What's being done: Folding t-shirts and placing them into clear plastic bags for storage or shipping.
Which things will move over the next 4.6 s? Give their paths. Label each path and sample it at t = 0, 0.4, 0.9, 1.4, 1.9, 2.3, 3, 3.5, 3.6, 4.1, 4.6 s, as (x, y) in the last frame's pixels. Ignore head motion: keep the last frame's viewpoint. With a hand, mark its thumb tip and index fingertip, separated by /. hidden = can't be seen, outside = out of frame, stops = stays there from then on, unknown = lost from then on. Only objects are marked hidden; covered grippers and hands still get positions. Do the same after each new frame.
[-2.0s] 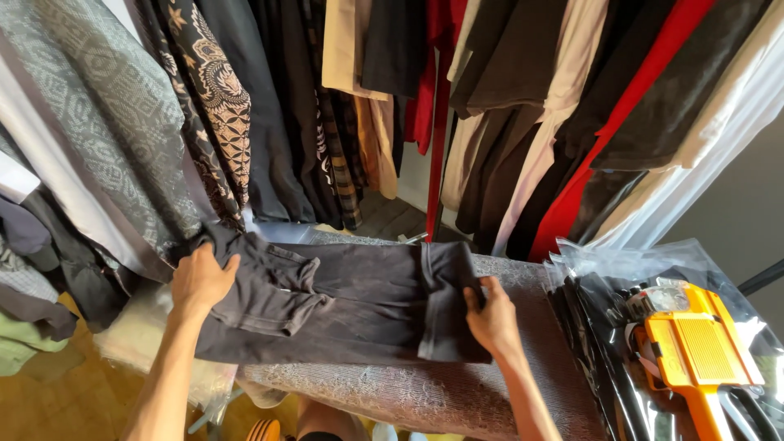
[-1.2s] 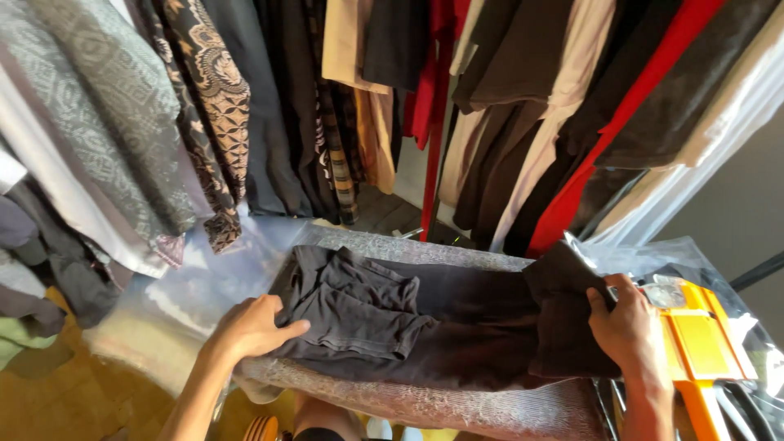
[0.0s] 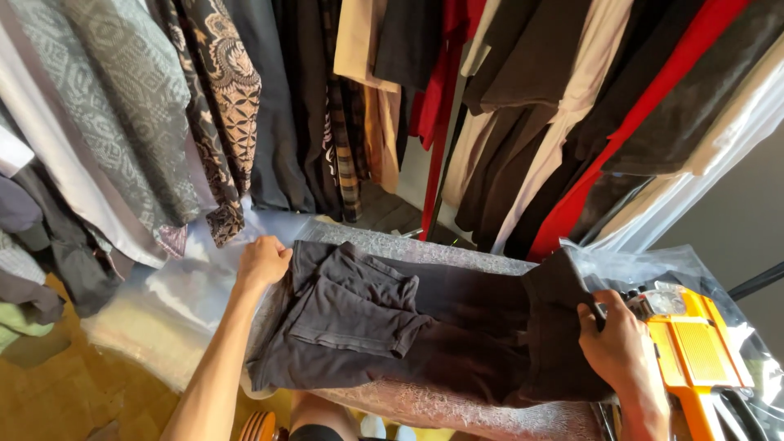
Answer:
dark gray printed t-shirt: (429, 325) (401, 320) (356, 323) (337, 317) (343, 322) (440, 228) (452, 325) (448, 322) (448, 319) (446, 322) (448, 326)
left hand: (290, 250)/(282, 252) (289, 231)/(280, 240) (316, 247)/(302, 275) (290, 249)/(280, 255) (327, 268)/(327, 247) (378, 188)/(384, 166) (366, 287)/(358, 301) (375, 365)/(373, 369) (372, 362)/(371, 363) (354, 360)/(358, 361) (372, 365)/(371, 371)
right hand: (583, 305)/(596, 296) (532, 290)/(546, 279) (290, 304)/(301, 297) (316, 291)/(334, 284) (405, 275)/(419, 267) (517, 219)/(512, 216) (398, 403)/(390, 371) (516, 384)/(524, 390) (517, 381)/(522, 383) (534, 390)/(530, 387) (521, 376)/(527, 382)

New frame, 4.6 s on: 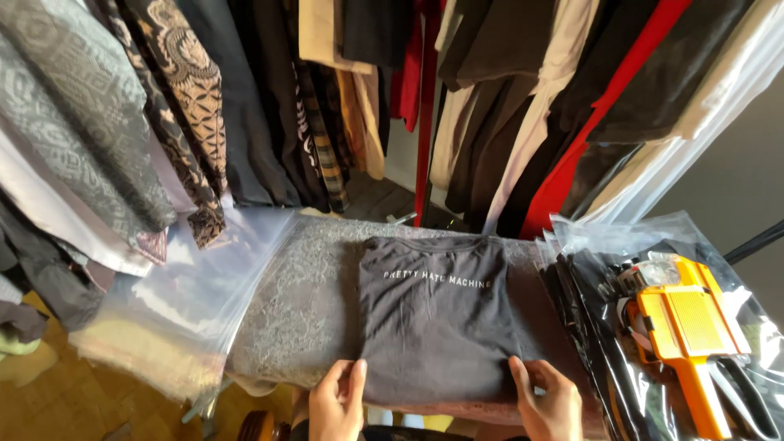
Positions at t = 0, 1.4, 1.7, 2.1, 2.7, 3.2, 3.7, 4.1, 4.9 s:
left hand: (360, 365)/(361, 370) (356, 238)/(355, 255) (366, 236)/(361, 256) (355, 234)/(355, 250) (365, 233)/(355, 245) (433, 297)/(398, 248) (409, 257)/(371, 231) (432, 313)/(410, 257) (415, 268)/(382, 233)
right hand: (513, 362)/(520, 368) (492, 250)/(498, 252) (490, 232)/(497, 242) (477, 234)/(489, 240) (486, 235)/(497, 244) (440, 274)/(446, 245) (463, 250)/(470, 228) (430, 287)/(432, 257) (453, 256)/(468, 232)

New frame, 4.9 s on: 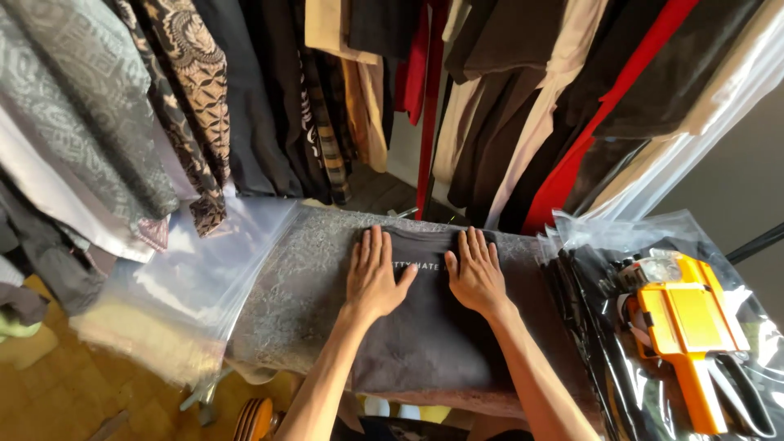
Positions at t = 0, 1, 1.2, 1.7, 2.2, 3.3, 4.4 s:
left hand: (412, 265)/(380, 230) (428, 337)/(394, 283) (403, 342)/(372, 303) (509, 333)/(510, 331) (505, 325)/(505, 321) (505, 324)/(501, 321) (499, 304)/(490, 260)
right hand: (450, 254)/(465, 230) (453, 318)/(461, 289) (522, 331)/(522, 316) (511, 378)/(518, 380) (524, 377)/(533, 374) (519, 376)/(525, 378) (530, 389)/(538, 406)

